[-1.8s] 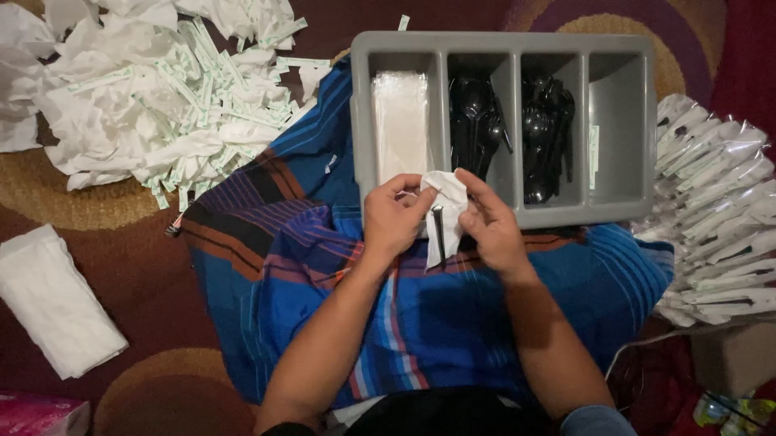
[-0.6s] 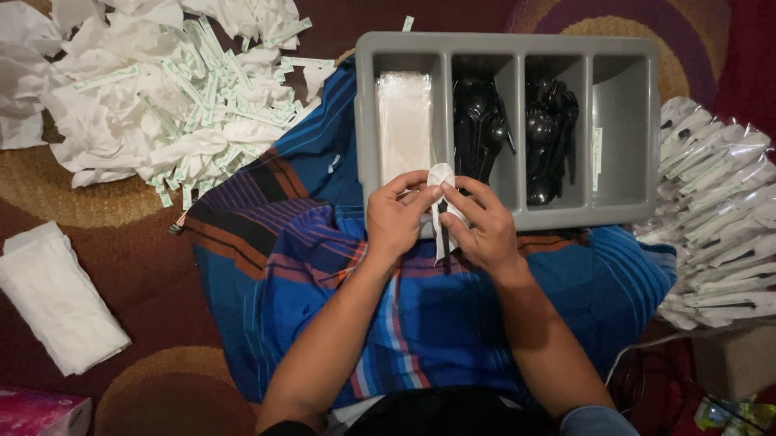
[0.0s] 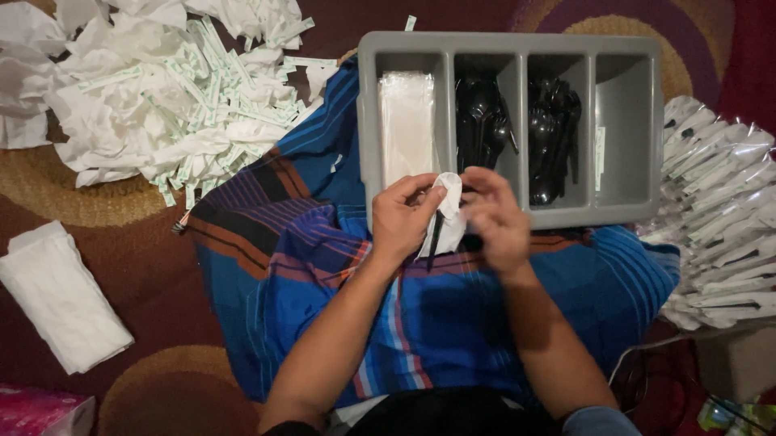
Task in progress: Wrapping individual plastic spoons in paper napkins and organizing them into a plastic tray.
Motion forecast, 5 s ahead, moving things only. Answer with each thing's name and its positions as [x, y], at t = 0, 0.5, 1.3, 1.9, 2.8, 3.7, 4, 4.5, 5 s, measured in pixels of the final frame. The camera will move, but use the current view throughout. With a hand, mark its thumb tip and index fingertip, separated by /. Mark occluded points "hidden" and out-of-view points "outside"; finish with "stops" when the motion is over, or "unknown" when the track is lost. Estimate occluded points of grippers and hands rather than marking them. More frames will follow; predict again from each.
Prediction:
black plastic spoon in white napkin: [444, 218] [448, 220] [469, 205] [493, 190] [494, 194] [501, 182] [500, 177] [501, 176] [500, 185]
left hand: [446, 191]/[440, 179] [447, 193]/[446, 181] [460, 218]/[452, 190] [459, 219]/[460, 208] [464, 216]/[459, 198] [469, 214]/[457, 196] [462, 198]/[459, 193] [455, 192]/[449, 203] [451, 202]/[444, 215]
right hand: [474, 217]/[458, 214] [462, 207]/[469, 186] [476, 192]/[479, 183] [506, 170]/[513, 170] [522, 167]/[524, 166] [534, 165]/[535, 162] [533, 166]/[535, 161] [532, 165]/[535, 161] [526, 167]/[526, 161]

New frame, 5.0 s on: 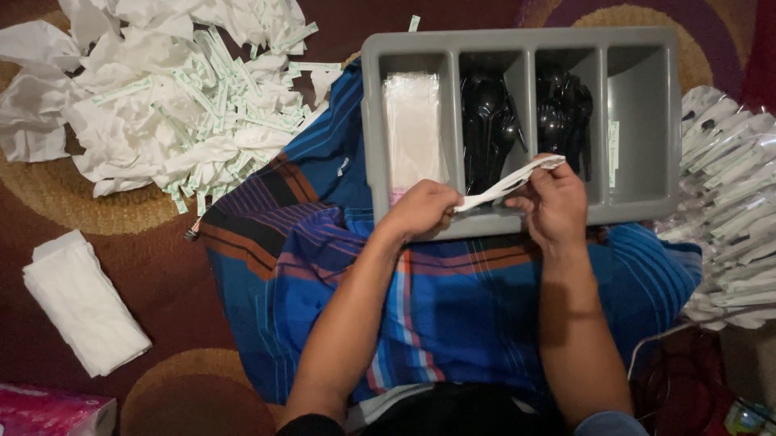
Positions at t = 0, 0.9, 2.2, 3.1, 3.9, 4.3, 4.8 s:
black plastic spoon in white napkin: [509, 184] [516, 181] [513, 187] [444, 128] [437, 125] [434, 122] [413, 107]
left hand: [460, 203]/[452, 215] [467, 212]/[481, 203] [473, 228]/[470, 217] [422, 188]/[421, 181] [424, 182]/[418, 175] [428, 181]/[420, 173] [415, 167]/[408, 160]
right hand: [537, 165]/[537, 159] [542, 161]/[546, 161] [536, 161]/[536, 161] [666, 169]/[682, 158] [555, 158]/[561, 150] stops

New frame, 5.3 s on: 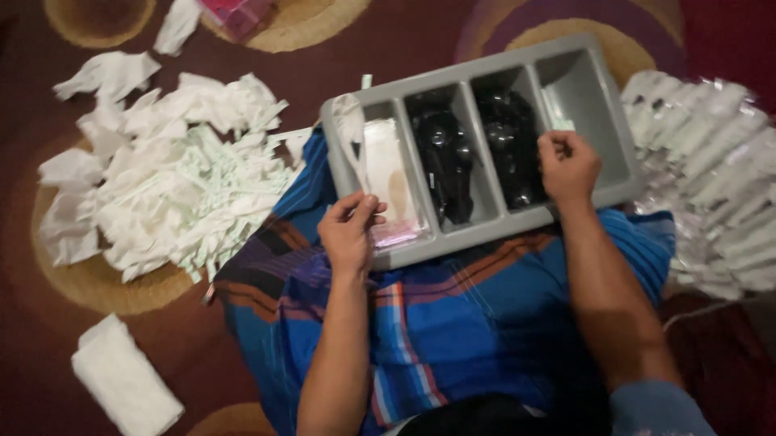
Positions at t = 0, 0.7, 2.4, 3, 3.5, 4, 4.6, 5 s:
black plastic spoon in white napkin: [356, 148] [369, 154] [373, 154] [374, 155] [383, 151] [387, 153] [393, 153] [424, 162]
paper-wrapped toothpick: hidden hidden hidden hidden [586, 146] [590, 152] [591, 144] [500, 175]
left hand: [372, 200]/[364, 194] [380, 205]/[371, 200] [381, 203]/[377, 198] [387, 207]/[383, 201] [384, 204]/[381, 197] [389, 204]/[385, 197] [394, 203]/[390, 196] [414, 212]/[410, 206]
right hand: [543, 142]/[545, 141] [644, 128]/[641, 128] [562, 170]/[565, 168] [568, 159]/[579, 164] [586, 157]/[593, 152] [579, 155]/[591, 154] [590, 134]/[617, 126] [514, 169]/[520, 149]

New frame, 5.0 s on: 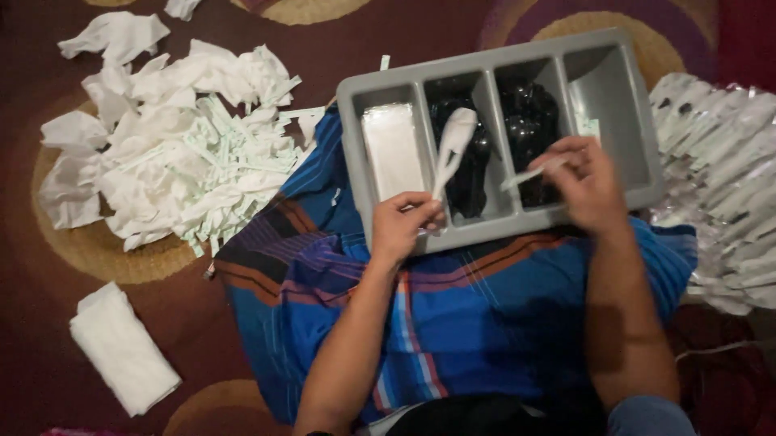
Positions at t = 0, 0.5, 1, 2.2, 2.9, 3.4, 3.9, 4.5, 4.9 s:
black plastic spoon in white napkin: [452, 154] [484, 172] [483, 170] [498, 153] [490, 158] [485, 160] [477, 175] [470, 228] [466, 224]
paper-wrapped toothpick: [532, 173] [471, 203] [470, 199] [483, 186] [477, 189] [474, 190] [469, 205] [459, 259] [455, 252]
clear plastic sleeve: hidden hidden hidden hidden [401, 162] [400, 162] [412, 176] [429, 221] [443, 226]
left hand: [438, 206]/[434, 199] [461, 219]/[458, 209] [456, 219]/[459, 207] [421, 201]/[416, 186] [407, 203]/[407, 198] [413, 191]/[414, 186] [419, 202]/[416, 194] [440, 238]/[419, 212] [449, 242]/[432, 218]
right hand: [548, 168]/[557, 147] [481, 199]/[509, 171] [480, 195]/[512, 171] [486, 179]/[488, 175] [479, 184]/[482, 176] [478, 185]/[481, 179] [471, 197]/[475, 192] [466, 251]/[464, 242] [457, 249]/[464, 245]

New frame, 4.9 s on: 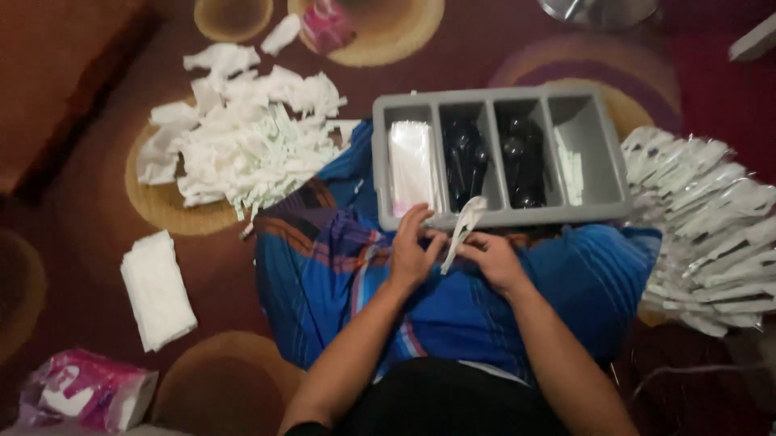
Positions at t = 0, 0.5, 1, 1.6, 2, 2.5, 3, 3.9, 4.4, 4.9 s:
black plastic spoon in white napkin: [462, 230] [470, 221] [467, 223] [467, 226] [455, 234] [437, 253] [438, 252] [444, 249] [447, 242] [440, 249]
paper-wrapped toothpick: [451, 254] [455, 241] [453, 245] [455, 246] [449, 259] [443, 280] [445, 279] [450, 275] stops
clear plastic sleeve: [443, 226] [441, 221] [440, 233] [440, 240] [423, 212] [414, 186] [418, 188] [434, 213] [441, 223] [435, 231]
left hand: [446, 238]/[434, 214] [440, 234]/[416, 214] [442, 241]/[441, 237] [442, 236]/[437, 235] [419, 218]/[417, 220] [406, 208]/[401, 211] [420, 217]/[416, 216] [433, 236]/[429, 229] [440, 241]/[436, 239] [447, 245]/[436, 248]
right hand: [453, 250]/[459, 250] [454, 236]/[460, 238] [452, 240]/[458, 240] [451, 243]/[459, 243] [448, 254]/[452, 252] [444, 272]/[443, 265] [445, 273]/[445, 267] [450, 267]/[455, 240] [452, 261]/[456, 240] [448, 267]/[451, 247]

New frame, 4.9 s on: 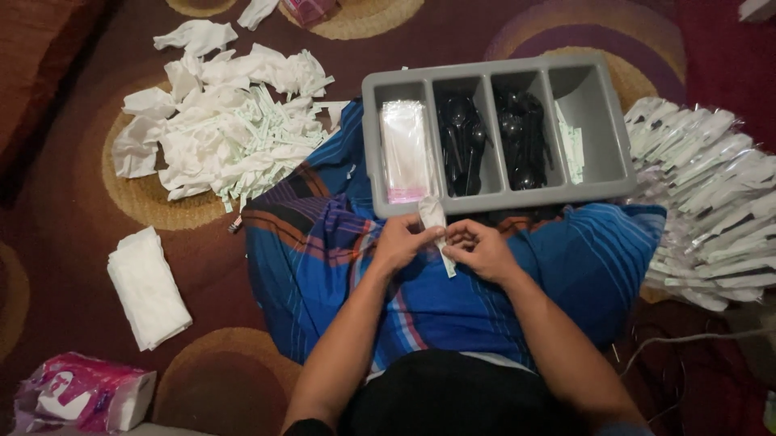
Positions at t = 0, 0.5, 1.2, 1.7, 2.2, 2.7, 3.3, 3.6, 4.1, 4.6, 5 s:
black plastic spoon in white napkin: [438, 234] [436, 228] [428, 213] [418, 200] [410, 192] [411, 187] [431, 193] [461, 207] [479, 193] stops
paper-wrapped toothpick: [446, 258] [445, 252] [442, 224] [439, 222] [429, 212] [427, 208] [436, 217] [456, 227] [467, 214] stops
clear plastic sleeve: [432, 216] [429, 210] [420, 206] [413, 196] [409, 191] [412, 189] [431, 203] [457, 220] [474, 204] stops
left hand: [445, 230]/[434, 234] [445, 229]/[434, 229] [435, 217]/[425, 217] [434, 212]/[427, 209] [440, 217]/[431, 217] [441, 218]/[432, 213] [446, 233]/[439, 227] [459, 256]/[454, 245] [454, 240]/[450, 236] [460, 238]/[454, 240] [460, 239]/[456, 241]
right hand: [447, 252]/[449, 231] [446, 246]/[452, 222] [449, 236]/[446, 243] [447, 235]/[445, 243] [446, 235]/[442, 234] [447, 232]/[443, 231] [471, 219]/[472, 208] [467, 229]/[468, 209] [476, 220]/[489, 185] stops

